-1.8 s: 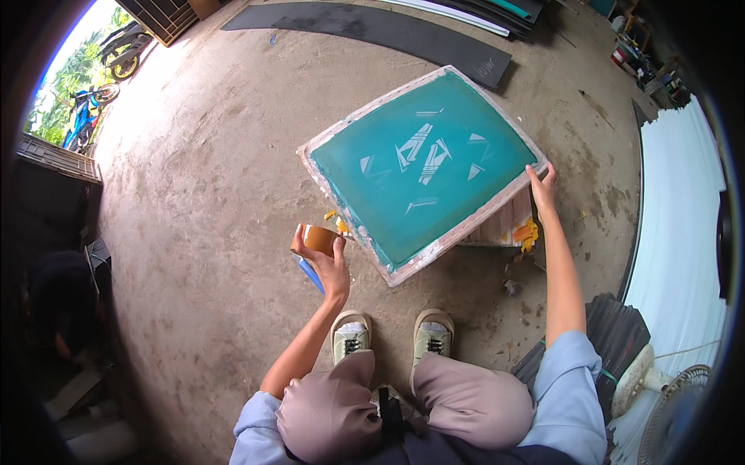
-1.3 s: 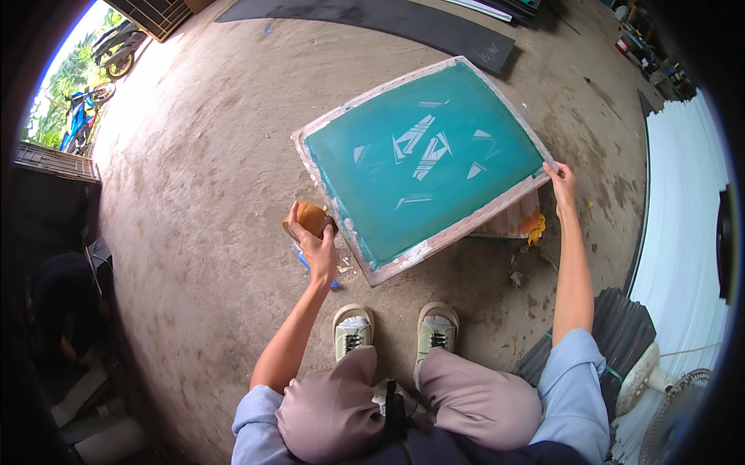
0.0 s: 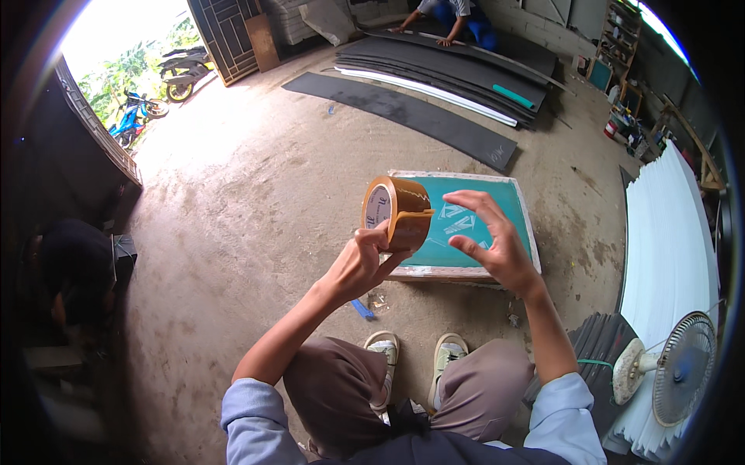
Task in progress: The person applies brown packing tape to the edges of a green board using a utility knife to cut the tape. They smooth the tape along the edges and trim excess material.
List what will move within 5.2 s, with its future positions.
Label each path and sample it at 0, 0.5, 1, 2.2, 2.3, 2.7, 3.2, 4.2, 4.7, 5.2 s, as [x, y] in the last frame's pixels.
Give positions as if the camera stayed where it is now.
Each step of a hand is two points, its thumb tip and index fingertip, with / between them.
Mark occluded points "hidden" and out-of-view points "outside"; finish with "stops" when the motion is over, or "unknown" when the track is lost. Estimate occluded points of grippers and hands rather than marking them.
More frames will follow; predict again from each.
brown packing tape roll: [396, 214] [395, 239] [414, 249] [386, 262] [384, 262] [381, 257] [382, 259] [340, 258] [347, 264] [337, 267]
left hand: [407, 252]/[383, 236] [410, 274]/[386, 259] [423, 278]/[404, 259] [390, 249]/[379, 258] [389, 248]/[380, 255] [388, 261]/[371, 254] [388, 258]/[368, 257] [352, 244]/[333, 253] [352, 251]/[342, 260] [346, 257]/[328, 262]
right hand: [452, 240]/[452, 199] [428, 250]/[438, 237] [436, 247]/[443, 236] [524, 233]/[525, 236] [533, 237]/[533, 240] [532, 239]/[535, 238] [544, 221]/[547, 225] [567, 255]/[567, 258] [565, 265]/[565, 270] [553, 268]/[553, 276]

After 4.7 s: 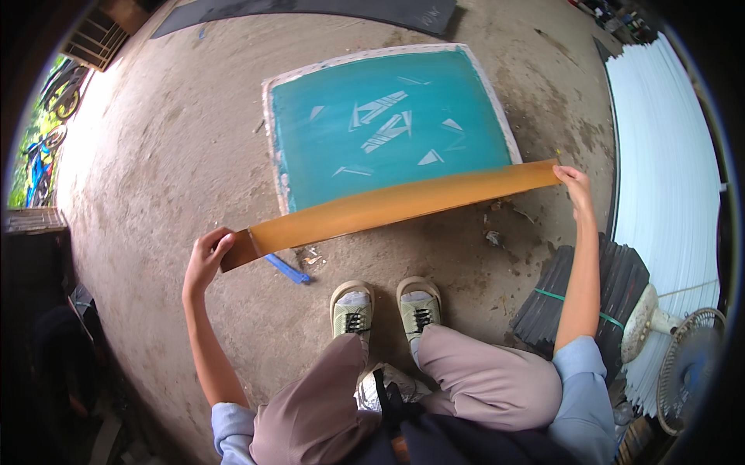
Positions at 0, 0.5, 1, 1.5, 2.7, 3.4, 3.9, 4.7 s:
brown packing tape roll: [236, 250] [236, 250] [241, 247] [244, 246] [245, 247] [248, 247] [256, 245] [299, 242]
left hand: [233, 232]/[230, 243] [236, 233]/[219, 249] [243, 231]/[223, 248] [244, 230]/[225, 246] [256, 228]/[236, 247] [260, 228]/[241, 247] [265, 229]/[246, 244] [276, 238]/[265, 222]
right hand: [555, 166]/[554, 170] [539, 170]/[539, 179] [533, 168]/[533, 176] [532, 171]/[531, 178] [534, 171]/[533, 178] [533, 171]/[533, 178] [533, 172]/[532, 180] [531, 174]/[529, 182]

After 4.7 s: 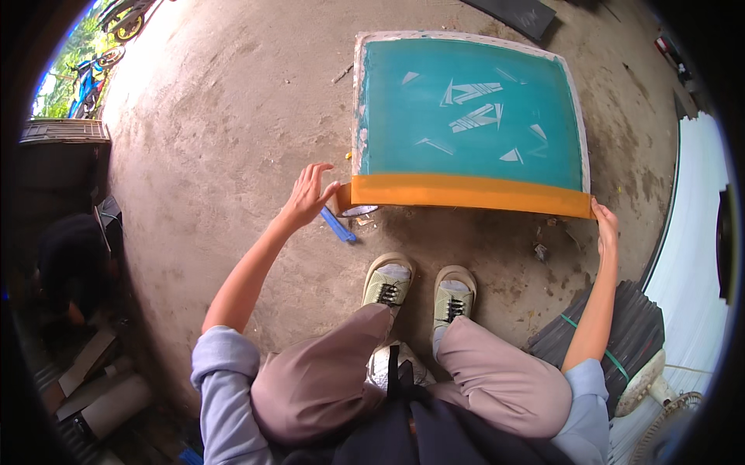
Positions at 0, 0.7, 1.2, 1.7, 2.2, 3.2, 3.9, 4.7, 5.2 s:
left hand: [337, 186]/[328, 168] [482, 235]/[432, 177] [448, 228]/[396, 185] [490, 252]/[453, 194] [580, 265]/[584, 202] [573, 230]/[590, 207] unknown
right hand: [593, 198]/[588, 205] [590, 194]/[583, 201] [591, 195]/[583, 200] [589, 194]/[581, 198] [588, 196]/[579, 201] [579, 206]/[575, 205] [580, 228]/[577, 212] [585, 209]/[582, 195] [587, 214]/[583, 200]

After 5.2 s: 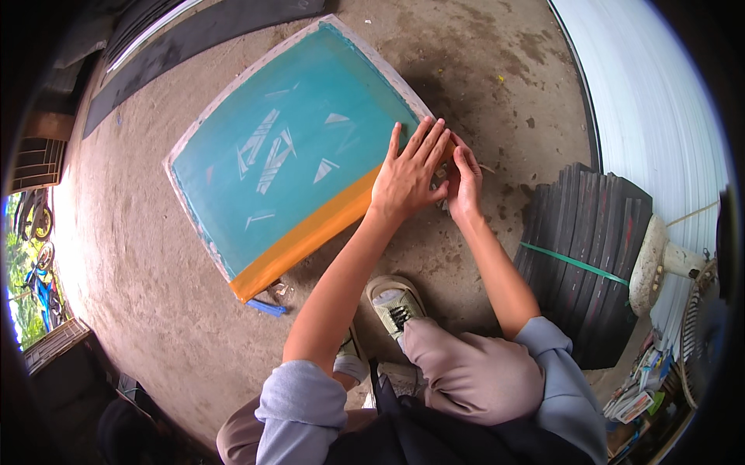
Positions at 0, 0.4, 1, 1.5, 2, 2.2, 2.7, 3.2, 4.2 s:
blue utility knife: [268, 307] [268, 307] [268, 307] [268, 307] [268, 307] [264, 299] [253, 305] [270, 274] [267, 279]
left hand: [447, 184]/[449, 131] [445, 193]/[468, 151] [337, 265]/[291, 234] [301, 296]/[255, 262] [247, 321]/[222, 307] [260, 297]/[253, 301] [252, 301]/[244, 304] [241, 268]/[246, 262] [238, 283]/[236, 286]
right hand: [462, 147]/[451, 133] [468, 172]/[468, 145] [434, 158]/[433, 128] [344, 219]/[366, 171] [332, 234]/[309, 196] [288, 254]/[274, 231] [234, 301]/[227, 290] [263, 283]/[269, 275] [259, 290]/[266, 275]

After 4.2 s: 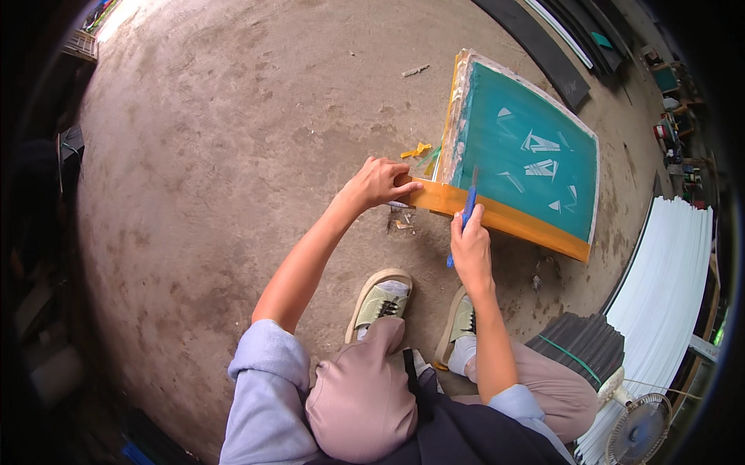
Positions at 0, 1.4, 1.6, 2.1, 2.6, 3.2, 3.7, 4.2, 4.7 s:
brown packing tape roll: [402, 192] [343, 167] [341, 182] stops
blue utility knife: [466, 215] [437, 240] [516, 202] [510, 199] stops
left hand: [420, 185]/[395, 181] [359, 188]/[352, 173] [361, 204]/[354, 186] [444, 171]/[426, 189] [441, 172]/[425, 181] [437, 175]/[424, 181] [435, 178]/[421, 183] [414, 178]/[421, 184] [423, 193]/[437, 189]
right hand: [455, 216]/[466, 212] [430, 243]/[440, 242] [505, 200]/[509, 204] [503, 194]/[509, 200] stops

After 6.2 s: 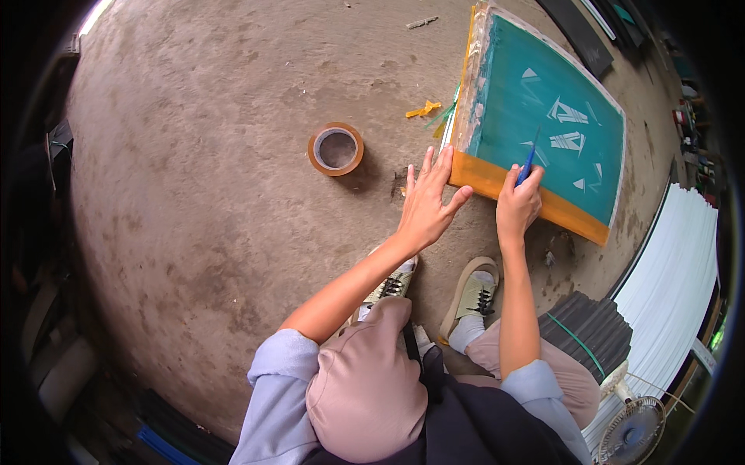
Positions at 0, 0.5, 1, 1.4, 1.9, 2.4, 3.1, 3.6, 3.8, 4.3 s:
green framed screen board: [560, 129] [562, 131] [559, 129] [557, 127] [557, 127] [557, 127] [557, 127] [561, 127] [625, 104] hidden
blue utility knife: [524, 174] [523, 174] [520, 165] [509, 168] [366, 178] [356, 184] [356, 184] [356, 184] hidden hidden
left hand: [470, 190]/[448, 147] [444, 192]/[425, 153] [460, 170]/[447, 140] [396, 164]/[385, 135] [369, 189]/[357, 182] [482, 197]/[490, 150] [412, 120]/[396, 121] [457, 116]/[428, 136] [494, 86]/[467, 102] [703, 178]/[664, 96]
right hand: [515, 166]/[525, 169] [514, 166]/[524, 171] [510, 162]/[521, 167] [492, 156]/[492, 163] [433, 207]/[429, 191] [561, 212]/[573, 179] [600, 236]/[607, 229] [614, 234]/[608, 229] [669, 254]/[665, 244] unknown

